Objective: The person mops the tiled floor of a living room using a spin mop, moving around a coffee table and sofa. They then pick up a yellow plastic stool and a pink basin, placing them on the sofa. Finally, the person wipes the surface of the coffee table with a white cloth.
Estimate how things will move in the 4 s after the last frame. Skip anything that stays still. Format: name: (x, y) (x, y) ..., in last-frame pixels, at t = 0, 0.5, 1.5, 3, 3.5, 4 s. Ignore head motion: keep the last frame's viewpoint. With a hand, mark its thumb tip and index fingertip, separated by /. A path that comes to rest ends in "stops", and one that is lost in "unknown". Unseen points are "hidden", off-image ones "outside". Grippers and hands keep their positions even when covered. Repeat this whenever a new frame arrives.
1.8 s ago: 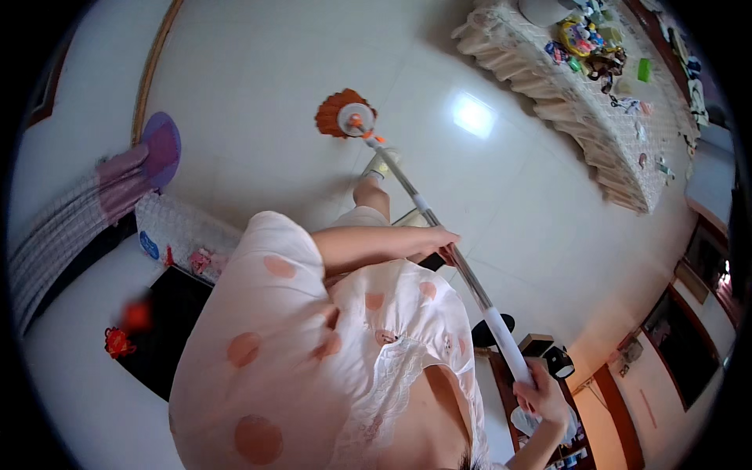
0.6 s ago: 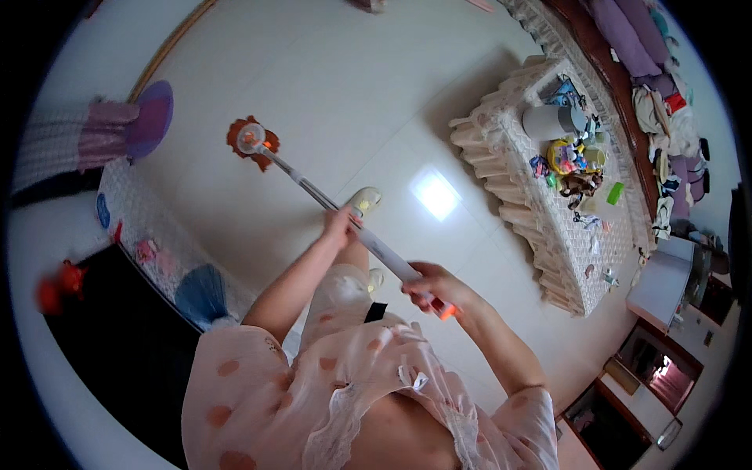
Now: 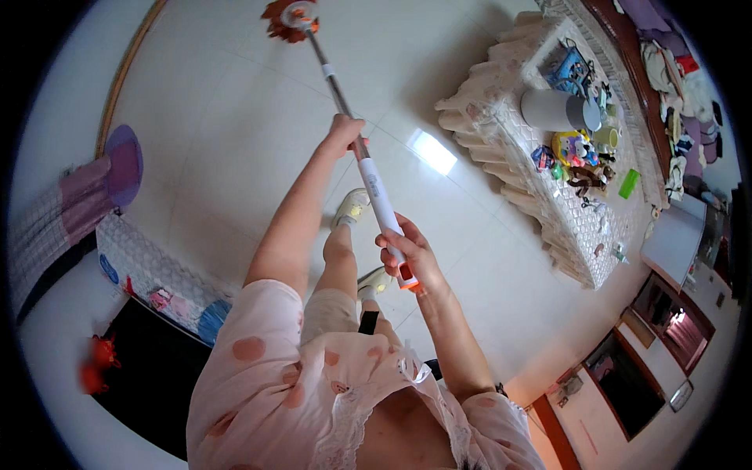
spin mop with orange head: (342, 103) (434, 218) (459, 331) (519, 350) (515, 341) (510, 331)
left hand: (364, 123)/(358, 127) (432, 244)/(418, 232) (452, 318)/(447, 317) (504, 350)/(502, 349) (508, 335)/(504, 332) (494, 332)/(488, 324)
right hand: (390, 231)/(387, 215) (440, 367)/(434, 353) (467, 445)/(470, 425) (497, 447)/(499, 434) (529, 444)/(530, 425) (512, 428)/(508, 412)

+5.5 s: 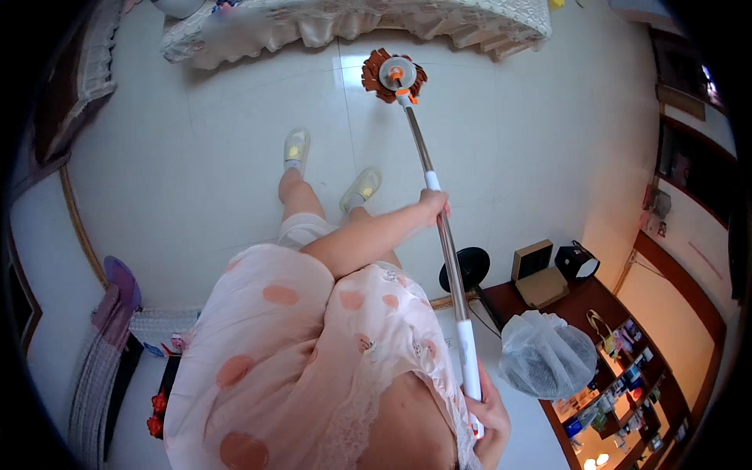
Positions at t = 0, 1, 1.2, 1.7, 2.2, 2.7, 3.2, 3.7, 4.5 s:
spin mop with orange head: (432, 182) (328, 127) (330, 137) (323, 137) (272, 188) (320, 167) (406, 161) (442, 150) (439, 124)
left hand: (446, 197)/(441, 197) (356, 152)/(351, 147) (357, 157)/(355, 158) (353, 153)/(348, 155) (280, 172)/(280, 172) (335, 154)/(333, 157) (389, 189)/(385, 191) (194, 154)/(197, 158) (170, 156)/(172, 161)
right hand: (461, 401)/(474, 357) (413, 311)/(411, 298) (417, 331)/(416, 319) (409, 327)/(408, 320) (358, 282)/(366, 280) (438, 328)/(430, 309) (523, 316)/(525, 299) (583, 310)/(591, 295) (599, 266)/(607, 268)

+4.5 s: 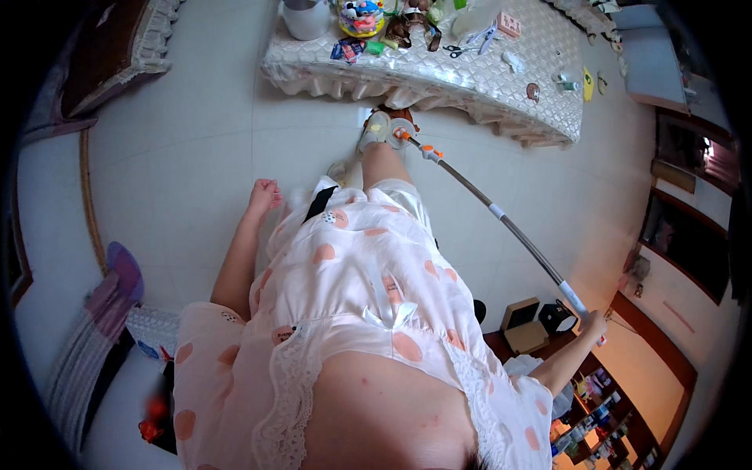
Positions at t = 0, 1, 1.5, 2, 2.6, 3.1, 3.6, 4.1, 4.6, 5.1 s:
spin mop with orange head: (496, 210) (495, 191) (495, 192) (492, 190) (493, 201) (492, 203) (499, 201) (495, 204) (496, 197) (494, 198)
left hand: (274, 180)/(272, 184) (270, 195)/(268, 199) (261, 234)/(261, 241) (258, 251)/(259, 254) (268, 231)/(268, 236) (260, 215)/(260, 220) (268, 225)/(270, 231) (269, 213)/(271, 219) (267, 230)/(267, 234) (259, 228)/(262, 235)
right hand: (586, 318)/(591, 319) (582, 317)/(589, 308) (590, 319)/(595, 313) (604, 309)/(611, 303) (567, 329)/(572, 327) (556, 326)/(563, 327) (566, 326)/(572, 325) (562, 328)/(570, 328) (570, 323)/(579, 324) (574, 324)/(582, 324)

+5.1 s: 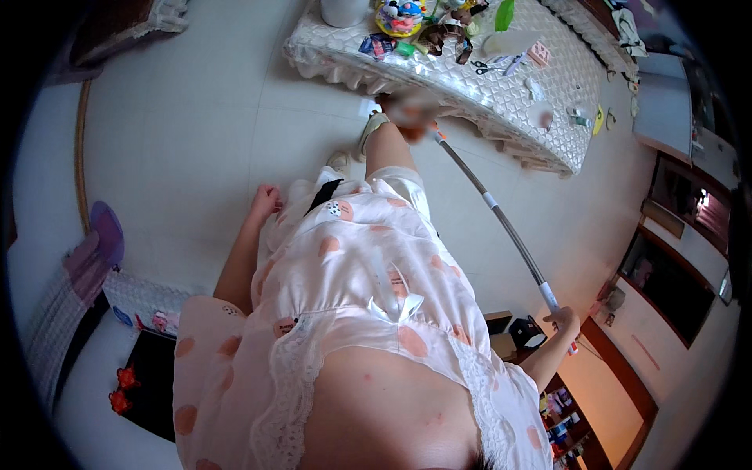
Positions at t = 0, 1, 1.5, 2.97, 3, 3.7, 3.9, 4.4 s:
spin mop with orange head: (490, 200) (498, 209) (476, 199) (514, 229) (510, 228) (323, 144) (363, 144) (417, 163)
left hand: (277, 185)/(277, 193) (412, 203)/(404, 206) (482, 197)/(480, 201) (518, 244)/(514, 242) (517, 241)/(512, 240) (339, 130)/(339, 141) (379, 127)/(383, 135) (396, 128)/(399, 129)
right hand: (546, 322)/(553, 323) (562, 349)/(566, 336) (548, 331)/(542, 321) (553, 362)/(548, 351) (556, 361)/(549, 350) (469, 194)/(466, 187) (527, 153)/(520, 145) (574, 82)/(552, 67)

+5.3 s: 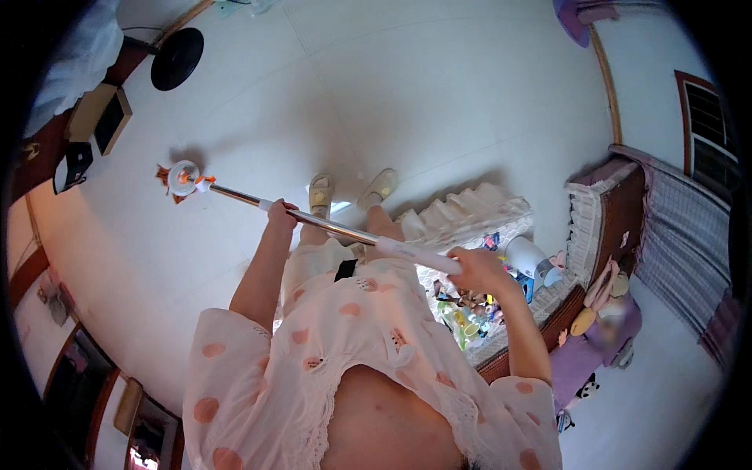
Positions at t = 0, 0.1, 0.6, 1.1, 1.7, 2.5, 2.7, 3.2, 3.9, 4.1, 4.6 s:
spin mop with orange head: (294, 214) (309, 205) (485, 219) (506, 110) (418, 60) (452, 136) (487, 140) (525, 48) outside outside (317, 39)
left hand: (280, 198)/(285, 201) (302, 194)/(311, 194) (497, 235)/(498, 239) (502, 134)/(499, 136) (422, 89)/(405, 87) (467, 153)/(466, 155) (506, 162)/(503, 164) (529, 80)/(519, 86) (477, 27)/(478, 40) (476, 1)/(480, 10) (339, 59)/(343, 62)
right hand: (455, 276)/(455, 262) (489, 260)/(494, 252) (564, 379)/(571, 372) (514, 230)/(515, 230) (558, 202)/(548, 196) (614, 271)/(615, 267) (590, 344)/(594, 336) (550, 118)/(546, 127) (544, 33)/(550, 39) (562, 57)/(558, 65) (505, 62)/(496, 73)

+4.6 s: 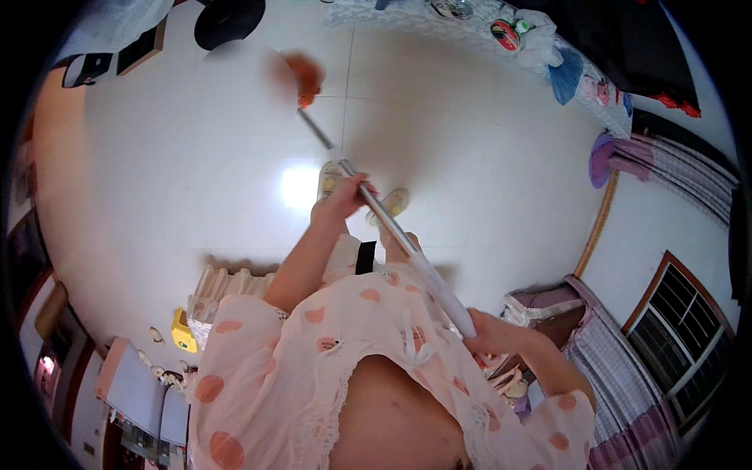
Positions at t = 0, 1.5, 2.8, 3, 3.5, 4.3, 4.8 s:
spin mop with orange head: (353, 175) (339, 293) (444, 299) (444, 276) (290, 274) (384, 323) (437, 260)
left hand: (364, 174)/(365, 180) (354, 264)/(353, 268) (435, 305)/(430, 310) (440, 275)/(434, 275) (299, 265)/(301, 265) (398, 353)/(396, 352) (438, 253)/(434, 260)
right hand: (456, 347)/(455, 327) (416, 444)/(424, 426) (390, 407)/(395, 404) (397, 385)/(400, 378) (359, 397)/(365, 385) (440, 444)/(443, 446) (394, 388)/(402, 377)

